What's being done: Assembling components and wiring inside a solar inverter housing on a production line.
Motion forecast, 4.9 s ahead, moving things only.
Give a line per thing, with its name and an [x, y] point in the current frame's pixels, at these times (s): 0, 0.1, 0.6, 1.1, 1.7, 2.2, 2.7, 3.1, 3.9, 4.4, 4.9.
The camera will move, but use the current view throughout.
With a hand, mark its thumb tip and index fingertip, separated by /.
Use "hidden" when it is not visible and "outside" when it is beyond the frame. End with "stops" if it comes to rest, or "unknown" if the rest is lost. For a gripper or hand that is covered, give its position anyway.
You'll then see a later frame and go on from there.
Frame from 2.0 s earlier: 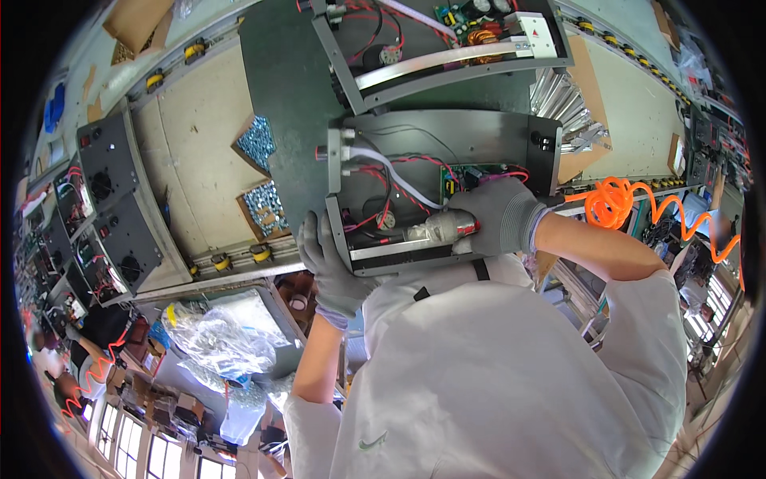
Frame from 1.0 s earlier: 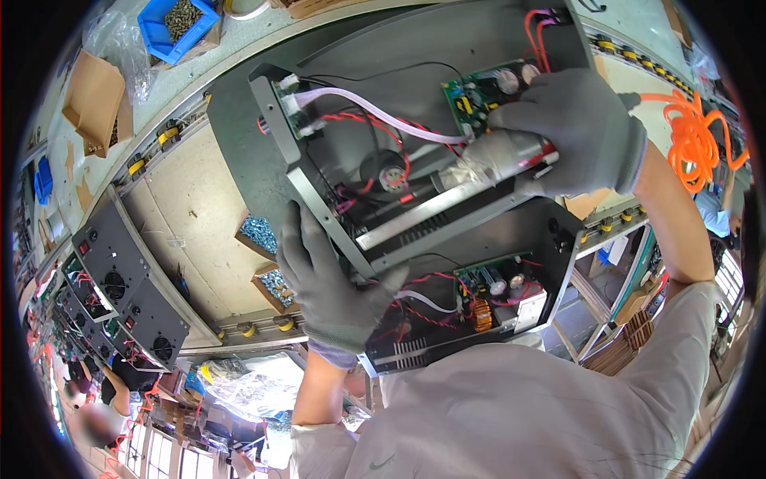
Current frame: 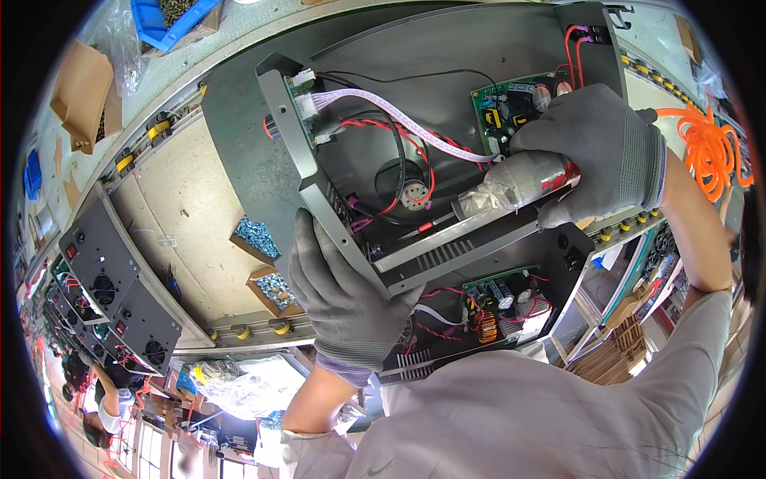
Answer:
pneumatic screwdriver: [522, 180] [519, 181] [513, 180] [586, 150] [589, 341] [554, 293] [538, 275] hidden hidden hidden hidden
orange coiled air hose: [709, 153] [707, 151] [704, 150] [735, 210] [649, 381] [588, 327] [574, 296] [562, 281] [575, 326] stops
dark grey inverter housing: [479, 305] [479, 305] [479, 305] [479, 305] [469, 315] [447, 281] [445, 268] [449, 263] [462, 299] stops
dark grey inverter housing: [437, 150] [435, 149] [437, 144] [442, 133] [469, 117] stops
red wire with pink terminal: hidden hidden hidden hidden [535, 297] [535, 297] [535, 297] [535, 297] [533, 296] [550, 305] [560, 295]
red wire with pink terminal: hidden hidden hidden hidden [538, 290] [538, 290] [538, 290] [538, 290] [536, 287] [562, 287] [559, 280]
left hand: [426, 272]/[321, 221] [426, 272]/[323, 219] [423, 273]/[323, 224] [409, 271]/[319, 217] [371, 304]/[312, 277] [349, 242]/[310, 236] [346, 241]/[299, 232] [349, 244]/[304, 232] [477, 272]/[499, 250] [539, 297]/[561, 292] [553, 285]/[561, 274]
right hand: [551, 204]/[536, 155] [545, 202]/[534, 155] [539, 195]/[527, 152] [619, 176]/[610, 131] [591, 360]/[591, 339] [549, 294]/[560, 288] [536, 273]/[546, 274] [521, 266]/[531, 267] [519, 303]/[524, 289] [568, 285]/[576, 273] [572, 277]/[573, 262]

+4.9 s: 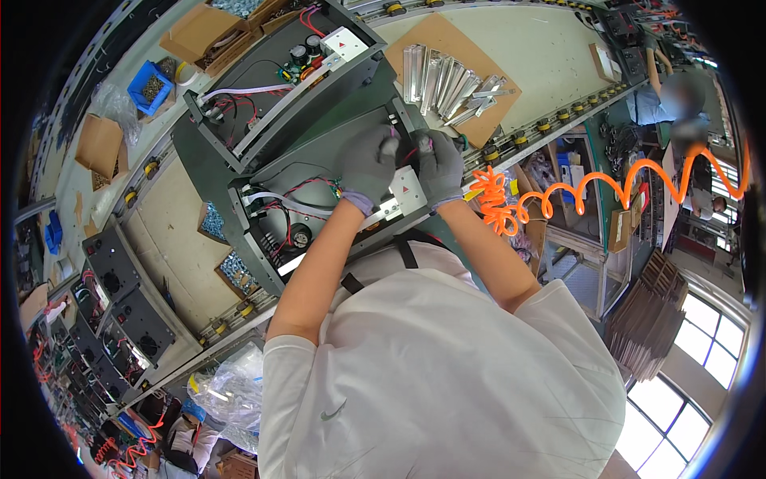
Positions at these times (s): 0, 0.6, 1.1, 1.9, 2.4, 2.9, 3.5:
red wire with pink terminal: [400, 146] [385, 121] [386, 121] [382, 127] stops
red wire with pink terminal: [415, 150] [411, 155] [409, 155] [413, 146] [395, 146] [389, 141] [389, 142]
left hand: [397, 147]/[397, 136] [376, 136]/[378, 120] [379, 133]/[378, 122] [411, 151]/[413, 135] [399, 146]/[398, 138] [378, 138]/[374, 129] [381, 130]/[374, 126]
right hand: [423, 139]/[424, 133] [427, 140]/[422, 133] [421, 142]/[417, 135] [414, 146]/[412, 133] [404, 158]/[411, 131] [409, 152]/[415, 130] [407, 152]/[409, 130]

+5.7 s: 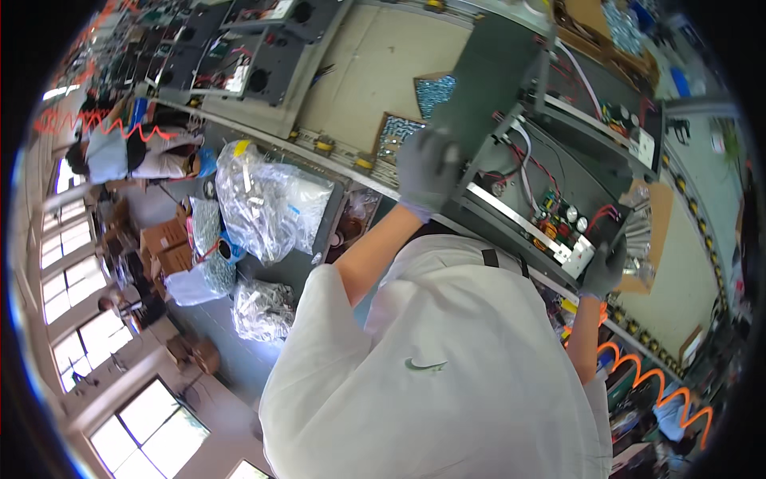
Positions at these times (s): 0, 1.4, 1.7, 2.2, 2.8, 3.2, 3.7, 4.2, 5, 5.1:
white cable tie: hidden hidden hidden hidden [278, 209] [484, 183] [589, 160] hidden hidden hidden
white cable tie: hidden hidden hidden hidden [278, 211] [475, 219] [495, 149] hidden hidden hidden
left hand: [450, 152]/[447, 132] [301, 216]/[299, 218] [311, 217]/[310, 217] [303, 221]/[305, 218] [276, 205]/[277, 204] [479, 204]/[477, 200] [490, 160]/[494, 157] [500, 170]/[500, 160] [505, 160]/[505, 153] [507, 154]/[507, 145]
right hand: [606, 245]/[621, 237] [615, 249]/[624, 240] [615, 253]/[625, 245] [614, 250]/[625, 242] [625, 248]/[643, 245] [500, 202]/[499, 181] [595, 181]/[595, 171] [522, 162]/[524, 154] [528, 159]/[523, 150] [544, 154]/[542, 148]

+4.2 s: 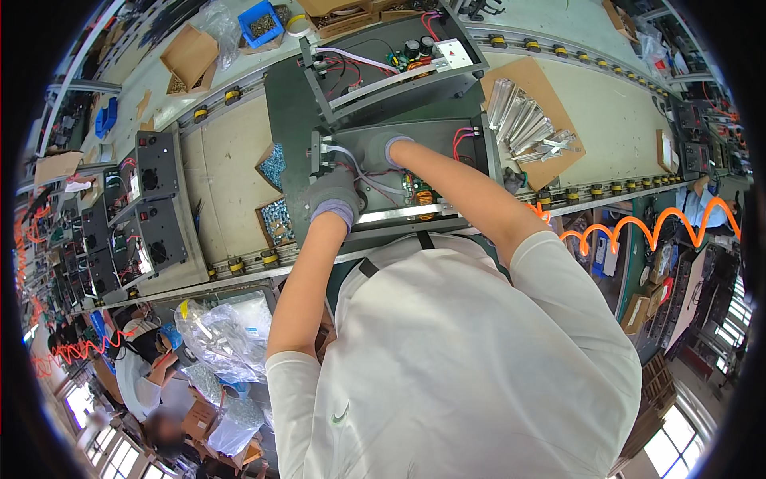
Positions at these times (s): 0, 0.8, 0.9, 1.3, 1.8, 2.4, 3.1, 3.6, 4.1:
white cable tie: hidden hidden hidden [346, 152] [348, 150] [349, 153] [371, 150] [363, 143] [356, 144]
left hand: [347, 191]/[344, 183] [343, 182]/[340, 176] [338, 177]/[335, 171] [349, 156]/[340, 148] [352, 162]/[341, 151] [355, 162]/[343, 151] [369, 163]/[362, 150] [362, 164]/[356, 153] [351, 134]/[358, 118]
right hand: [363, 167]/[363, 158] [364, 162]/[357, 157] [371, 147]/[369, 142] [362, 148]/[352, 147] [364, 146]/[352, 146] [366, 150]/[353, 149] [385, 146]/[383, 139] [387, 141]/[377, 142] [360, 149]/[350, 136]

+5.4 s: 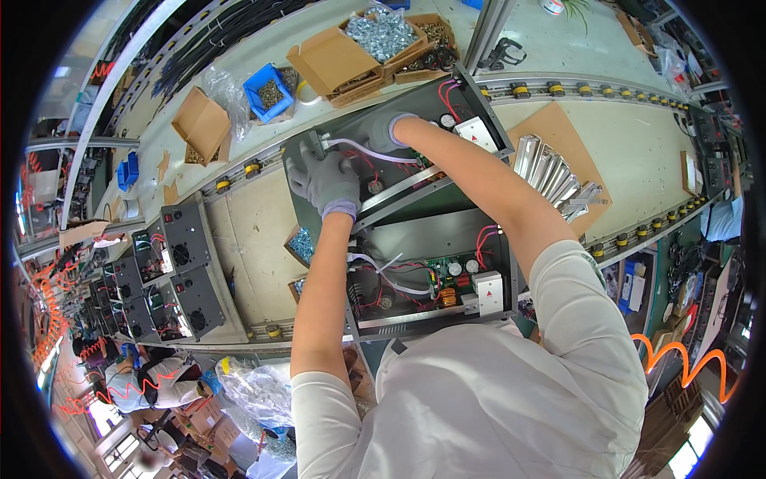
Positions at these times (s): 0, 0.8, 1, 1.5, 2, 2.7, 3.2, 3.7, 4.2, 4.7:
dark grey inverter housing: [429, 275] [429, 275] [429, 275] [429, 275] [429, 275] [429, 275] [429, 275] [427, 270] [445, 245] [463, 249]
dark grey inverter housing: [407, 150] [407, 150] [407, 150] [407, 150] [407, 150] [407, 150] [407, 150] [417, 148] [431, 146] [452, 152]
dark green pallet board: [309, 216] [309, 216] [309, 216] [309, 216] [309, 216] [309, 216] [309, 216] [326, 215] [338, 220] [346, 221]
white cable tie: hidden [366, 129] [366, 129] [357, 136] [352, 144] [345, 165] [373, 184] stops
left hand: [348, 163]/[342, 156] [357, 141]/[343, 129] [359, 140]/[345, 129] [360, 143]/[349, 134] [369, 142]/[363, 135] [370, 153]/[364, 137] [335, 305]/[317, 299] [346, 304]/[334, 299] [359, 298]/[346, 291] [365, 301]/[351, 296]
right hand: [370, 146]/[367, 143] [366, 130]/[358, 132] [366, 132]/[358, 132] [370, 135]/[359, 133] [371, 137]/[374, 125] [385, 127]/[380, 123] [525, 233]/[540, 217] [509, 243]/[516, 241] [509, 166]/[520, 140] [487, 178]/[503, 175]

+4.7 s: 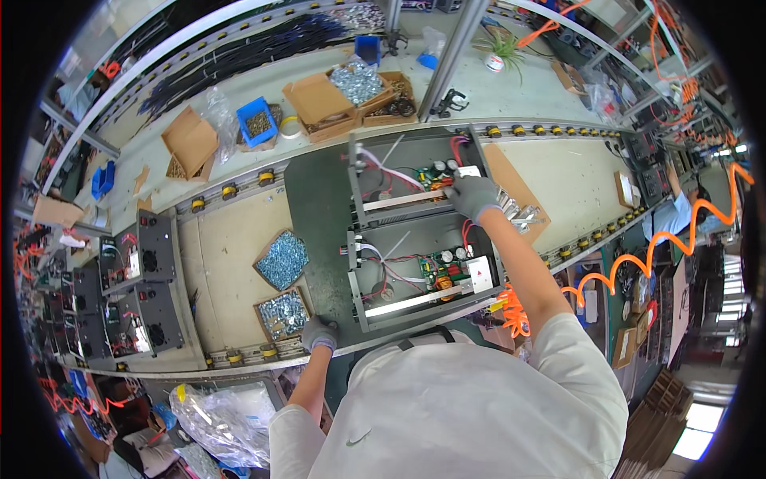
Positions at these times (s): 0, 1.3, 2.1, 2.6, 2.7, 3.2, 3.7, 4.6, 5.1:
dark grey inverter housing: [425, 269] hidden hidden hidden hidden hidden hidden [597, 222] [597, 222]
dark grey inverter housing: [416, 174] hidden hidden hidden hidden hidden hidden [586, 172] [586, 172]
dark green pallet board: [323, 234] [537, 169] stops
beige pallet board: [165, 299] [165, 299] [163, 304] [185, 298] [198, 294] [297, 277] [319, 268] [353, 264] [353, 264]
dark grey inverter housing: [141, 320] [141, 320] [140, 329] [153, 325] [164, 327] [259, 305] [355, 270] [371, 290] [381, 299]
dark grey inverter housing: [136, 251] [136, 251] [134, 259] [153, 249] [165, 244] [274, 193] [352, 184] [371, 181] [371, 181]
left hand: [334, 324]/[319, 321] [226, 322]/[218, 320] [206, 319]/[197, 323] [248, 315]/[233, 317] [269, 311]/[248, 313] [377, 301]/[373, 290] [309, 345]/[304, 339] [296, 307]/[294, 297] [335, 310]/[323, 303]
right hand: [447, 191]/[458, 191] [360, 291]/[352, 283] [366, 294]/[361, 286] [354, 296]/[351, 289] [354, 300]/[350, 294] [378, 296]/[373, 287] [438, 292]/[438, 271] [436, 260]/[443, 246] [376, 300]/[370, 291]

